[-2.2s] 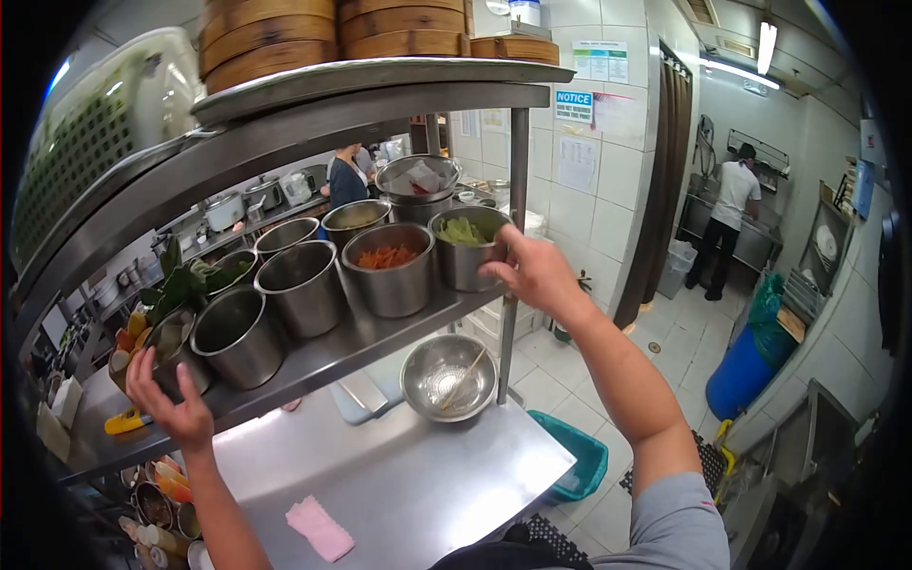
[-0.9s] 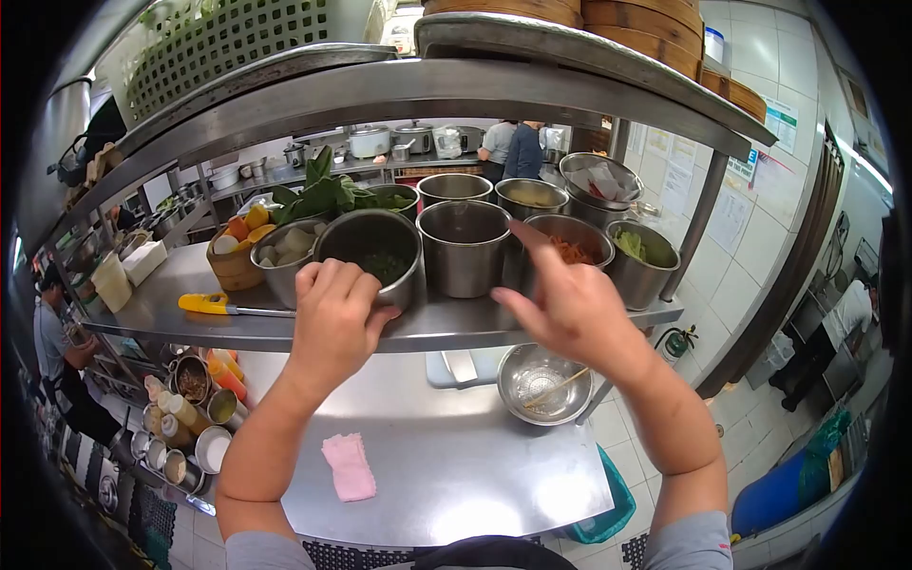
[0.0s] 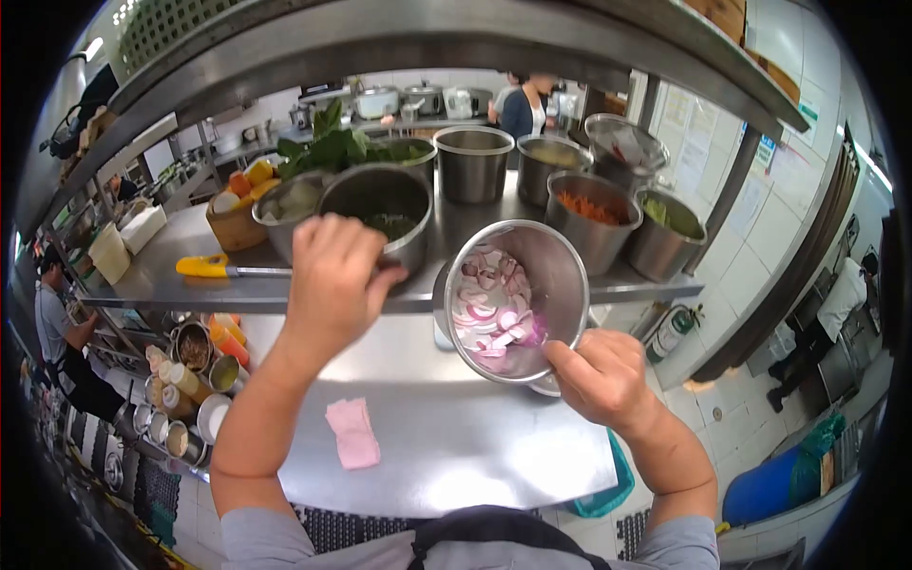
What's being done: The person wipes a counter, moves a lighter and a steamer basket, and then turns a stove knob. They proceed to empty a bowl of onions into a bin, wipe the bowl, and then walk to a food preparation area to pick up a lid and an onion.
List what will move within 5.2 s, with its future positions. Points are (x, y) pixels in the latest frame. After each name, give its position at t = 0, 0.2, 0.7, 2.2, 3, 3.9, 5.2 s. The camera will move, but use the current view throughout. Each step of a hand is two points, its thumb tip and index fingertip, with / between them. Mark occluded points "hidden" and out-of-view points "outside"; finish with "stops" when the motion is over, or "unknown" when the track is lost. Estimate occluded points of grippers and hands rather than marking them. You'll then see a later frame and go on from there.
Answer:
steel canister for sliced onions: (516, 301) (535, 381) (603, 501) (660, 447) (654, 375) (608, 257) (532, 243)
steel canister of chopped green herbs: (376, 217) (416, 232) hidden hidden hidden hidden hidden
left hand: (392, 271)/(378, 246) (410, 275)/(412, 222) (585, 463)/(617, 477) (674, 458)/(674, 433) (656, 369)/(658, 356) (611, 255)/(607, 245) (552, 242)/(536, 244)
right hand: (567, 361)/(557, 343) (592, 429)/(581, 416) (639, 540)/(645, 526) (754, 468)/(751, 465) (724, 364)/(721, 366) (621, 233)/(619, 237) (406, 272)/(397, 277)

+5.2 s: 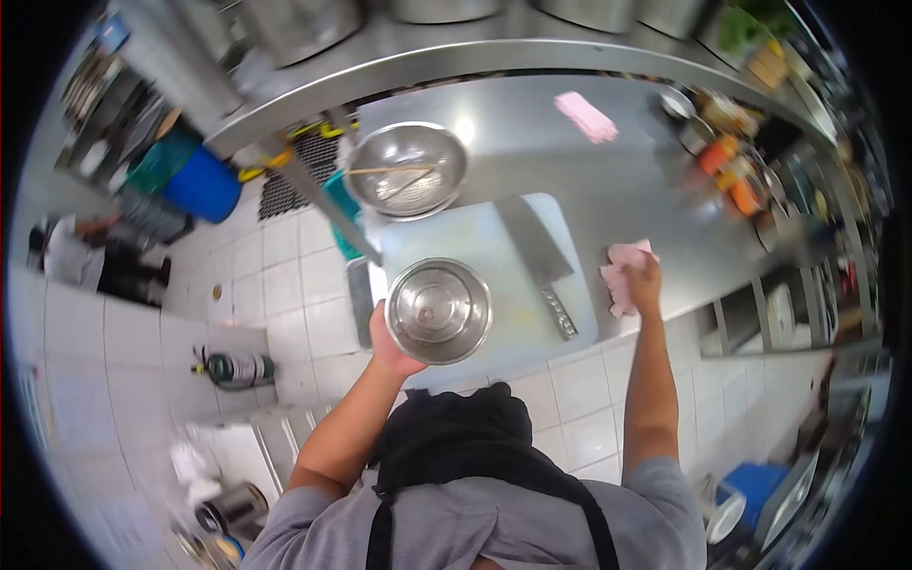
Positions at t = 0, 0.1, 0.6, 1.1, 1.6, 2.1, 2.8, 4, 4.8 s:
steel canister for sliced onions: (437, 311) (422, 322) (290, 361) (223, 304) (186, 280) (208, 287) (187, 311) (191, 311) (629, 375)
crumpled pink cloth: (626, 275) (625, 257) (396, 351) (304, 292) (341, 316) (345, 281) (336, 331) (395, 331) (656, 273)
left hand: (397, 295)/(434, 277) (382, 308)/(417, 277) (329, 322)/(355, 281) (262, 280)/(289, 266) (249, 273)/(266, 235) (208, 274)/(228, 249) (246, 289)/(260, 254) (210, 288)/(230, 266) (534, 314)/(574, 333)
right hand: (631, 265)/(638, 249) (631, 261)/(635, 244) (364, 338)/(363, 310) (296, 307)/(282, 293) (287, 300)/(286, 290) (311, 271)/(304, 259) (289, 318)/(286, 309) (326, 347)/(323, 331) (618, 335)/(630, 296)

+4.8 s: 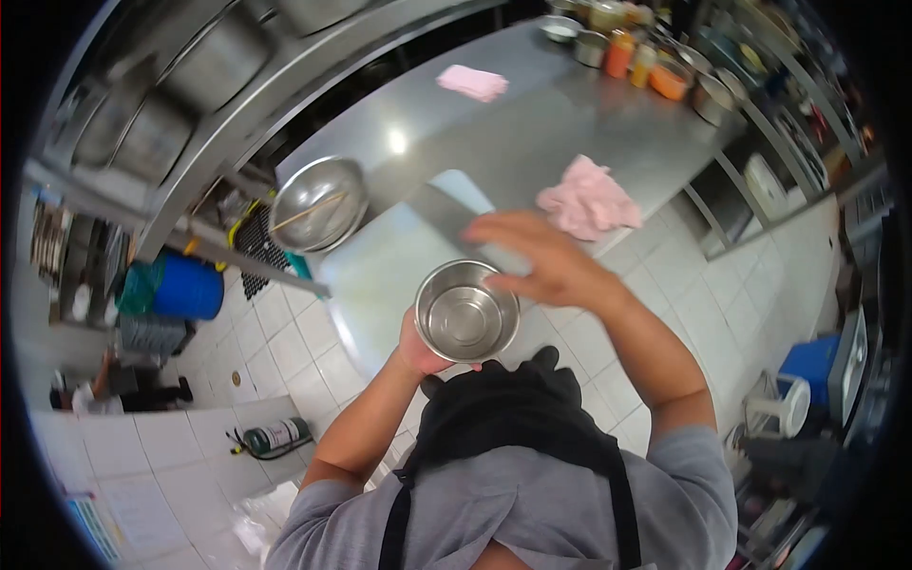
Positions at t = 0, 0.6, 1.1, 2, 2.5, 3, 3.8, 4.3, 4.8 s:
steel canister for sliced onions: (466, 311) (646, 234) (557, 135) (786, 237) hidden hidden hidden hidden hidden
left hand: (426, 286)/(480, 289) (562, 237)/(563, 232) (510, 163)/(509, 155) (798, 271)/(796, 271) (830, 236)/(828, 236) (795, 240)/(792, 238) (851, 214)/(847, 213) (837, 207)/(835, 208) (843, 176)/(840, 175)
right hand: (496, 273)/(484, 229) (591, 233)/(593, 226) (680, 210)/(673, 223) (742, 397)/(739, 398) (751, 415)/(749, 413) (801, 369)/(797, 370) (872, 272)/(870, 272) (880, 221)/(879, 220) (861, 243)/(862, 244)

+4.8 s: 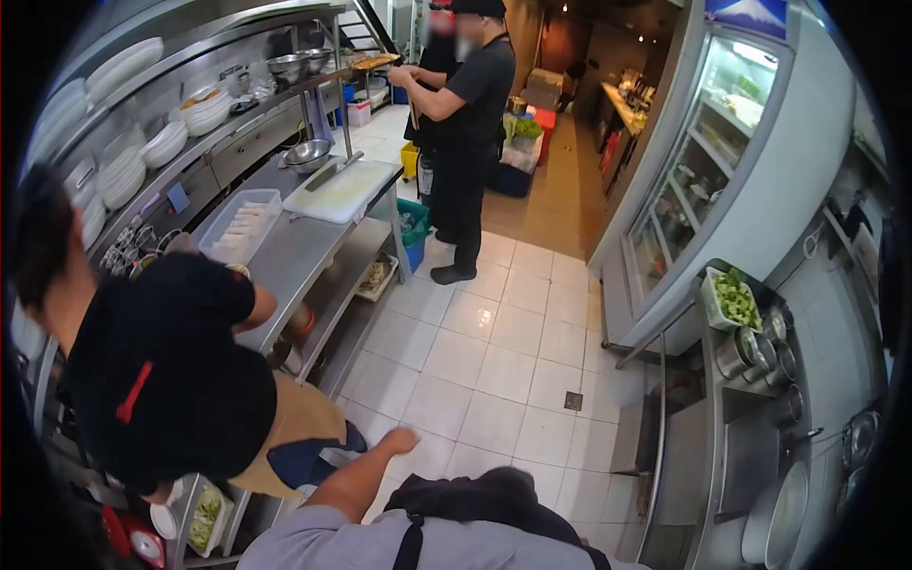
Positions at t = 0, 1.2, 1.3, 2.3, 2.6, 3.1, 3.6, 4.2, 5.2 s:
left hand: (420, 439)/(412, 439) (432, 218)/(426, 225) (433, 192)/(429, 197) (414, 176)/(413, 181) (390, 126)/(390, 131) (357, 142)/(356, 145) (324, 130)/(322, 134) (352, 101)/(351, 104) (381, 80)/(379, 83)
right hand: (562, 540)/(569, 539) (544, 254)/(548, 261) (551, 265)/(551, 264) (445, 162)/(444, 163) (416, 142)/(415, 146) (385, 126)/(386, 129) (385, 116)/(386, 119) (395, 106)/(395, 108) (417, 99)/(418, 100)

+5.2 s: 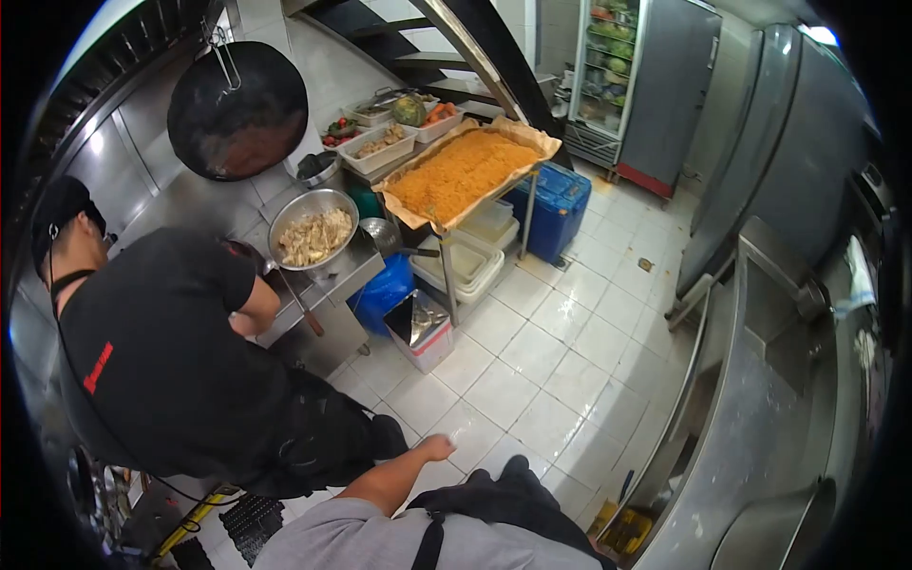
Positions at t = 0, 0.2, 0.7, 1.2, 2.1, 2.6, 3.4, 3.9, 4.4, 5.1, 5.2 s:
large steel lid with handle: (382, 103) (382, 103) (382, 103) (382, 103) (382, 103) (378, 103) (384, 111) (378, 125) (364, 146) (375, 143) (376, 145)
left hand: (456, 448)/(448, 448) (426, 431)/(419, 441) (445, 375)/(439, 385) (509, 228)/(511, 236) (420, 133)/(420, 134) (375, 137)/(373, 142) (374, 139)/(373, 145) (364, 134)/(360, 136) (390, 143)/(382, 145) (395, 145)/(390, 147) (396, 145)/(390, 148)
right hand: (565, 540)/(567, 537) (607, 436)/(604, 444) (565, 316)/(566, 320) (586, 274)/(585, 279) (450, 108)/(447, 108) (398, 92)/(396, 89) (385, 90)/(386, 89) (373, 99)/(376, 98) (361, 124)/(363, 122) (371, 123)/(372, 121) (371, 125)/(371, 123)

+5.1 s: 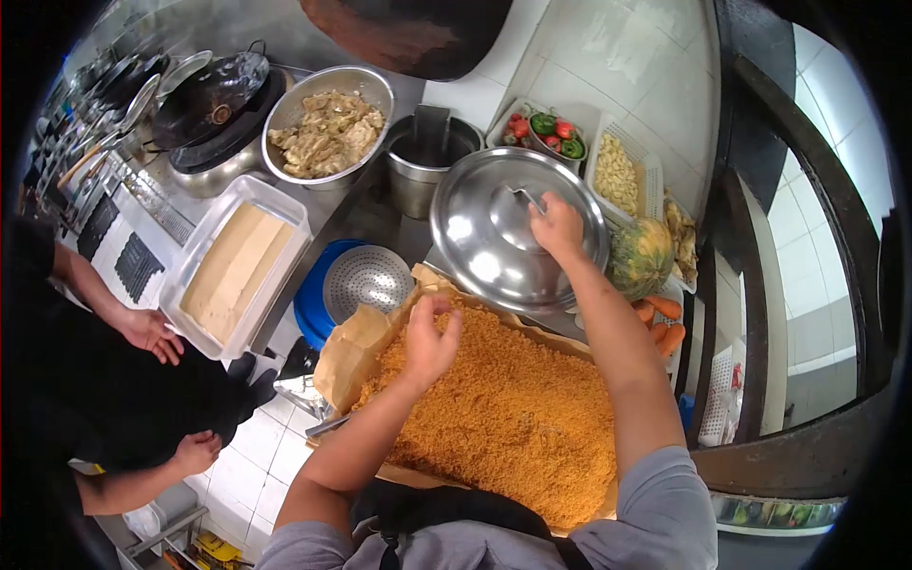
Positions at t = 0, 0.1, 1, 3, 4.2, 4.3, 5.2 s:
left hand: (457, 314)/(446, 301) (458, 316)/(447, 303) (455, 369)/(448, 358) (364, 353)/(365, 363) (476, 266)/(485, 272) (486, 242)/(496, 247) (419, 335)/(419, 327)
right hand: (534, 207)/(546, 205) (529, 208)/(539, 205) (578, 187)/(591, 174) (615, 187)/(614, 178) (614, 222)/(598, 193) (612, 217)/(596, 189) (598, 204)/(585, 184)

